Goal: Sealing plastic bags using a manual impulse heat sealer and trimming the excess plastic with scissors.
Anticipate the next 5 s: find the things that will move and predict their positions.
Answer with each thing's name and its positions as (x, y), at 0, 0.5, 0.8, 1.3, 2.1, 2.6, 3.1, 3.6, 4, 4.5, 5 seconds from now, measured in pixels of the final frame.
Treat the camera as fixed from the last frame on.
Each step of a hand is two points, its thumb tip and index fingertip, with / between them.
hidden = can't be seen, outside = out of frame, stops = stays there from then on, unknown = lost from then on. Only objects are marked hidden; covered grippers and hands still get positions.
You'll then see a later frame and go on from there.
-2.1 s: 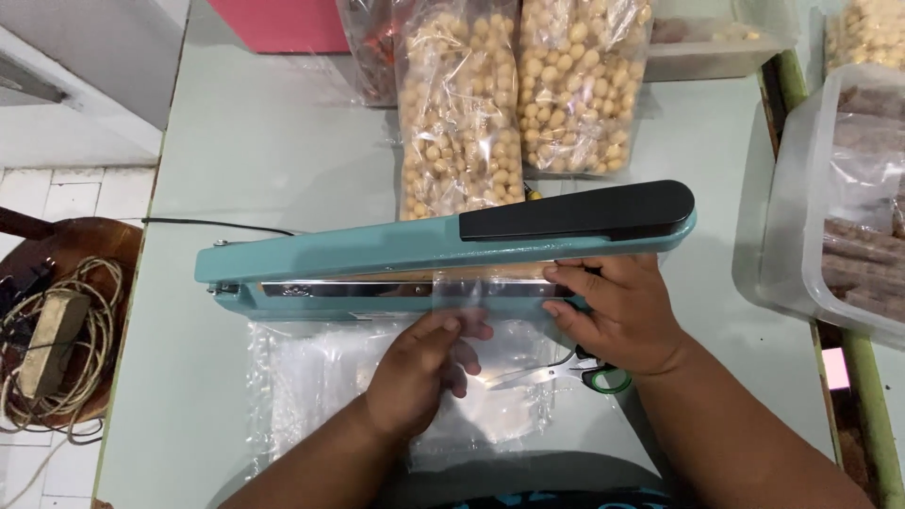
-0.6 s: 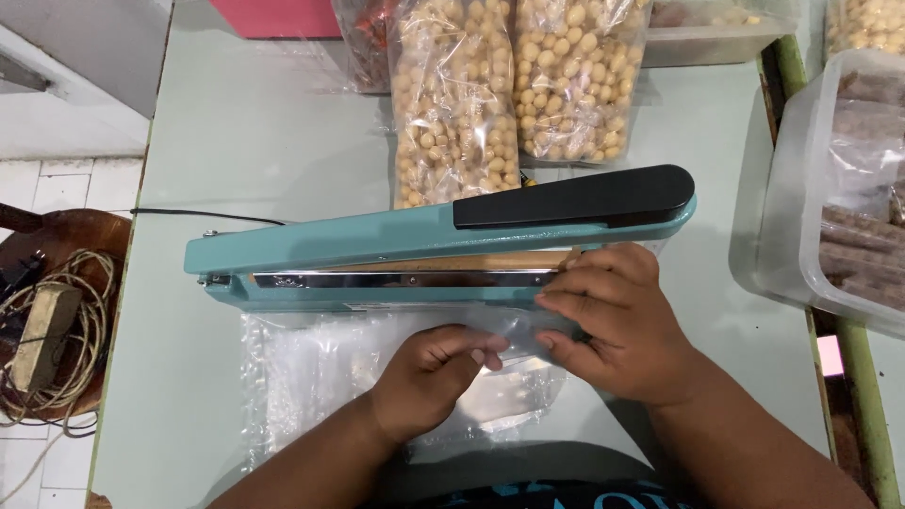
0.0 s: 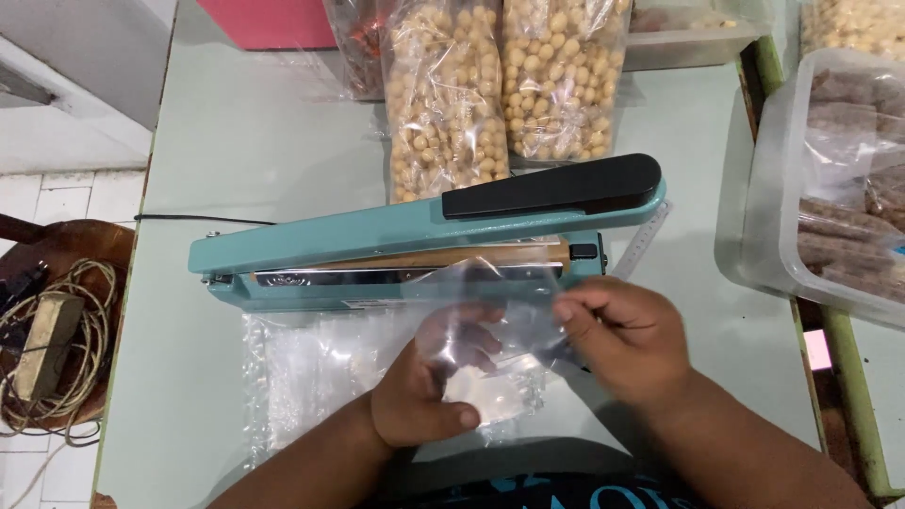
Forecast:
small clear plastic bag: (488, 314) (458, 320) (403, 305) (399, 303) (353, 305) (369, 310) (379, 313) (386, 312) (385, 316) (392, 317) (400, 315)
green and black scissors: (544, 362) (544, 362) (547, 354) (527, 352) (545, 369) (470, 369) (444, 368) (448, 362) (448, 362) (453, 353) (454, 355)
left hand: (474, 414)/(478, 319) (483, 346)/(467, 339) (437, 316)/(430, 313) (423, 310)/(427, 299) (391, 313)/(399, 320) (406, 315)/(430, 333) (416, 319)/(440, 346) (421, 319)/(447, 337) (425, 321)/(446, 338) (433, 322)/(453, 340) (438, 321)/(441, 325)
right hand: (558, 314)/(553, 313) (502, 346)/(497, 346) (589, 349)/(596, 353) (573, 355)/(547, 339) (606, 390)/(621, 373) (499, 407)/(474, 351) (471, 425)/(473, 374) (468, 427)/(479, 376) (467, 425)/(474, 371) (469, 416)/(490, 369) (470, 423)/(483, 364)

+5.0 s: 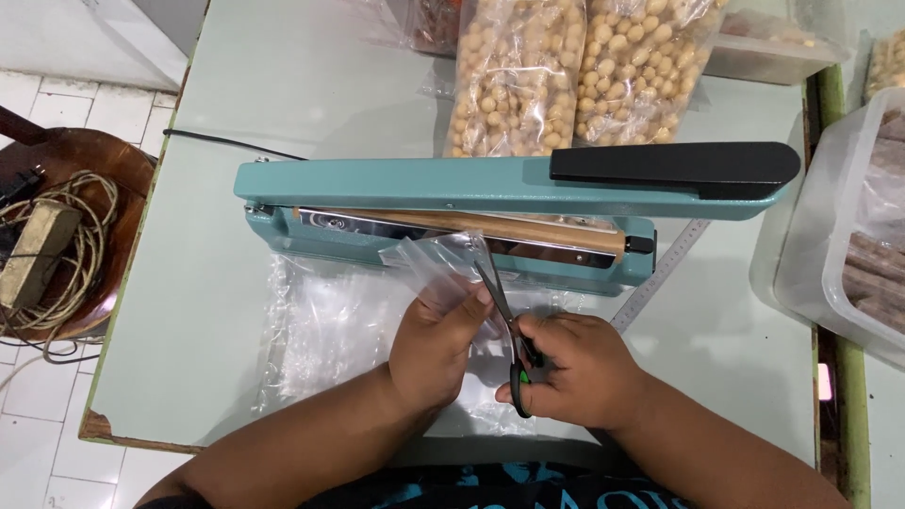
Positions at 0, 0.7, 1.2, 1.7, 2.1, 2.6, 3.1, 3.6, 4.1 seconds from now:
small clear plastic bag: (445, 280) (447, 280) (451, 283) (471, 296) (456, 289) (487, 348) (493, 353) (491, 355) (502, 358)
green and black scissors: (511, 328) (508, 323) (512, 330) (518, 319) (530, 331) (531, 341) (536, 343) (534, 342) (561, 328)
left hand: (485, 292)/(485, 297) (483, 287)/(488, 296) (488, 294)/(491, 304) (498, 301)/(502, 302) (461, 317)/(472, 253) (491, 306)/(484, 299) (497, 309)/(490, 318) (495, 310)/(487, 317) (493, 304)/(492, 308)
right hand: (498, 399)/(517, 344) (500, 379)/(509, 340) (500, 389)/(500, 341) (502, 376)/(503, 339) (520, 379)/(530, 341) (527, 378)/(539, 350) (532, 399)/(534, 353) (529, 415)/(534, 357) (543, 390)/(544, 329)

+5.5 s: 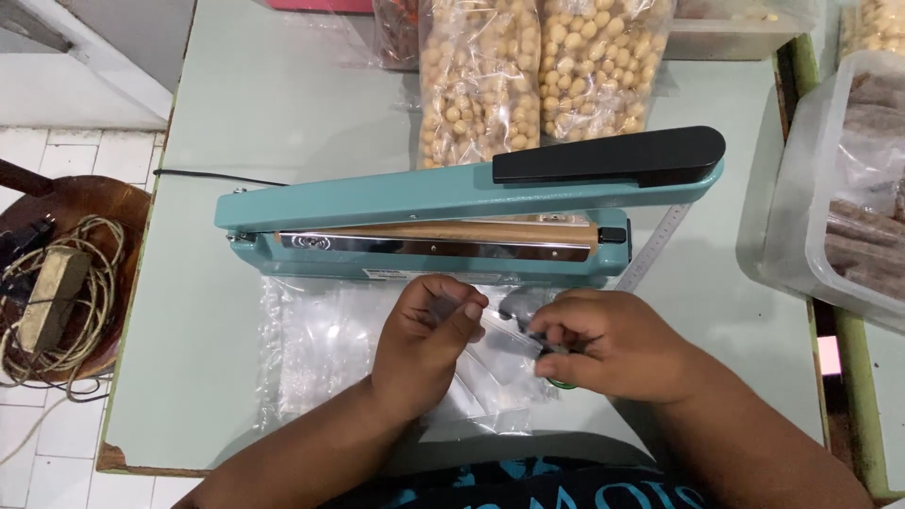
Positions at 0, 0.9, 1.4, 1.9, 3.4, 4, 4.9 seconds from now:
small clear plastic bag: (495, 353) (517, 305) (515, 306) (507, 315) (498, 316) stops
green and black scissors: (544, 351) (558, 337) stops
left hand: (474, 307)/(465, 297) (469, 305)/(461, 281) (485, 321)/(499, 296) (483, 317)/(492, 285) (471, 303)/(479, 276) (473, 301)/(476, 270) (474, 304)/(473, 272)
right hand: (539, 365)/(535, 334) (590, 266)/(591, 254) (566, 261)/(573, 262) (558, 258)/(563, 241) (556, 268)/(557, 234) stops

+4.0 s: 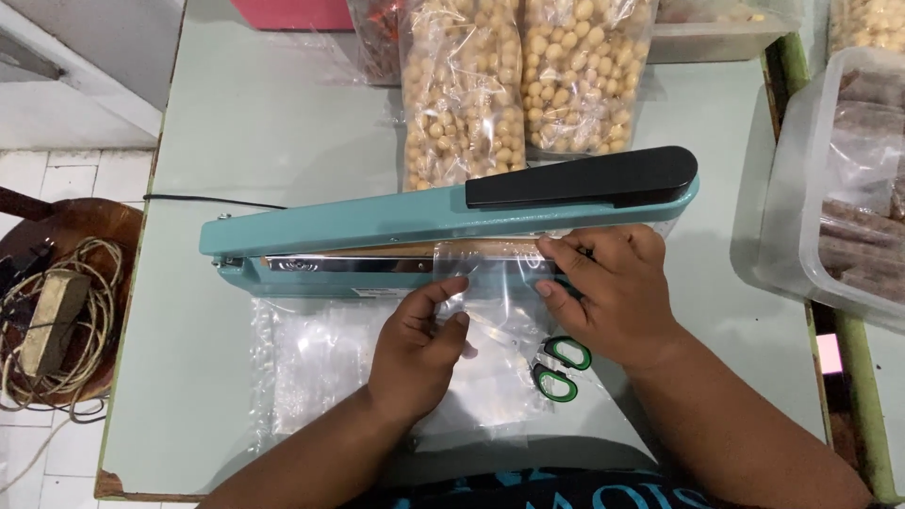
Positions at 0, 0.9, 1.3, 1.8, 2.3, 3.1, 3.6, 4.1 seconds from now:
right hand: (543, 281)/(543, 243) (542, 278)/(541, 243) (542, 277)/(541, 244) (541, 277)/(541, 244) (542, 277)/(541, 245) (542, 280)/(542, 244) (612, 315)/(663, 219) (540, 267)/(571, 208)

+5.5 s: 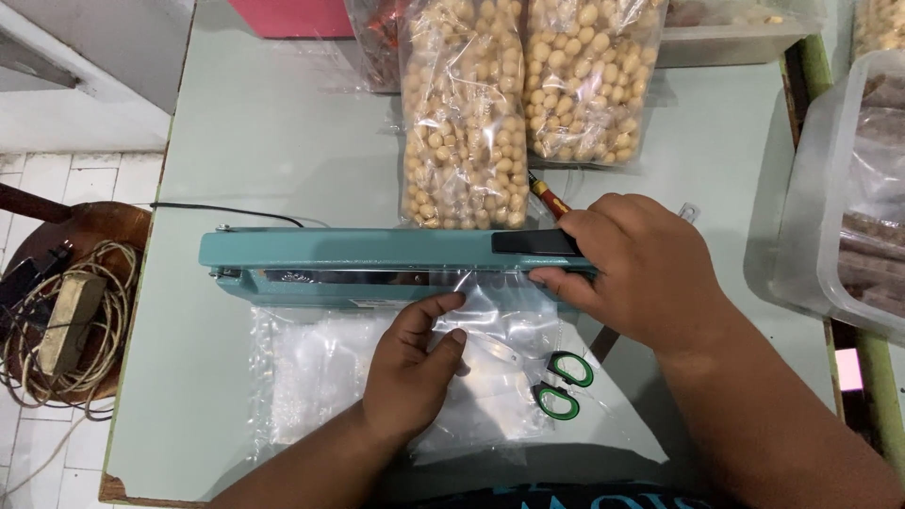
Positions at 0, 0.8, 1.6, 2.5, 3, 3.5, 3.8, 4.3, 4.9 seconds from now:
teal impulse heat sealer: (431, 263) (431, 263) (431, 266) (437, 269) (438, 273) (462, 264) (442, 251) stops
right hand: (538, 276)/(566, 227) (538, 276)/(565, 228) (537, 275)/(562, 221) (540, 277)/(554, 223) (544, 277)/(554, 220) (596, 259)/(662, 177) (564, 292)/(530, 245) (557, 264)/(549, 269) (556, 273)/(542, 261)

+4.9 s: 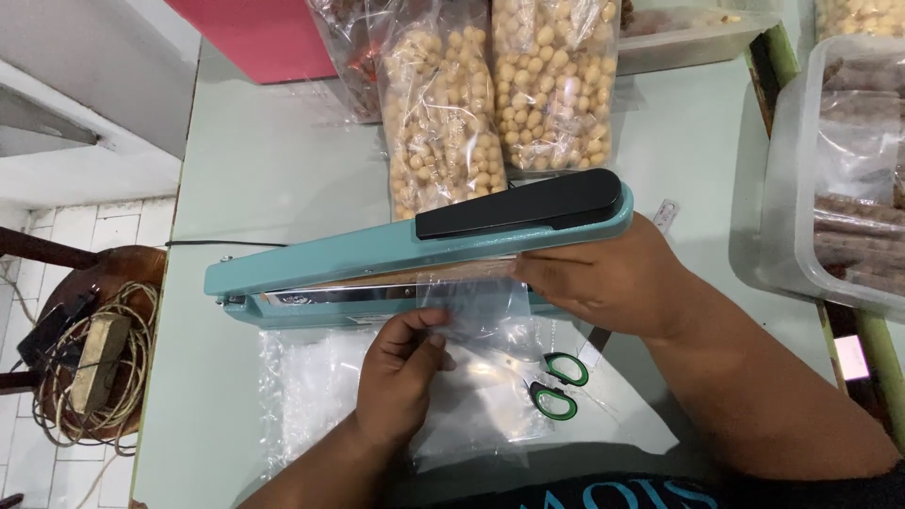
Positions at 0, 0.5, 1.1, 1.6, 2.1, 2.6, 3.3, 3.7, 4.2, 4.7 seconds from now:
small clear plastic bag: (475, 353) (473, 353) (471, 356) (468, 368) (484, 396) (487, 391) (502, 414) (506, 419) (504, 408) (501, 442)
left hand: (438, 340)/(444, 317) (433, 339)/(439, 318) (428, 336)/(437, 319) (425, 336)/(402, 322) (453, 367)/(457, 361) (454, 355)/(455, 344) (481, 373)/(485, 368) (479, 371)/(483, 372) (453, 365)/(460, 351) (463, 393)/(463, 381)
right hand: (526, 271)/(507, 261) (516, 265)/(504, 251) (508, 275)/(505, 271) (509, 306)/(503, 299) (471, 364)/(493, 364) (471, 345)/(479, 351) (492, 359)/(493, 367) (521, 301)/(534, 317) (558, 406)/(556, 369) (576, 401)/(558, 354)

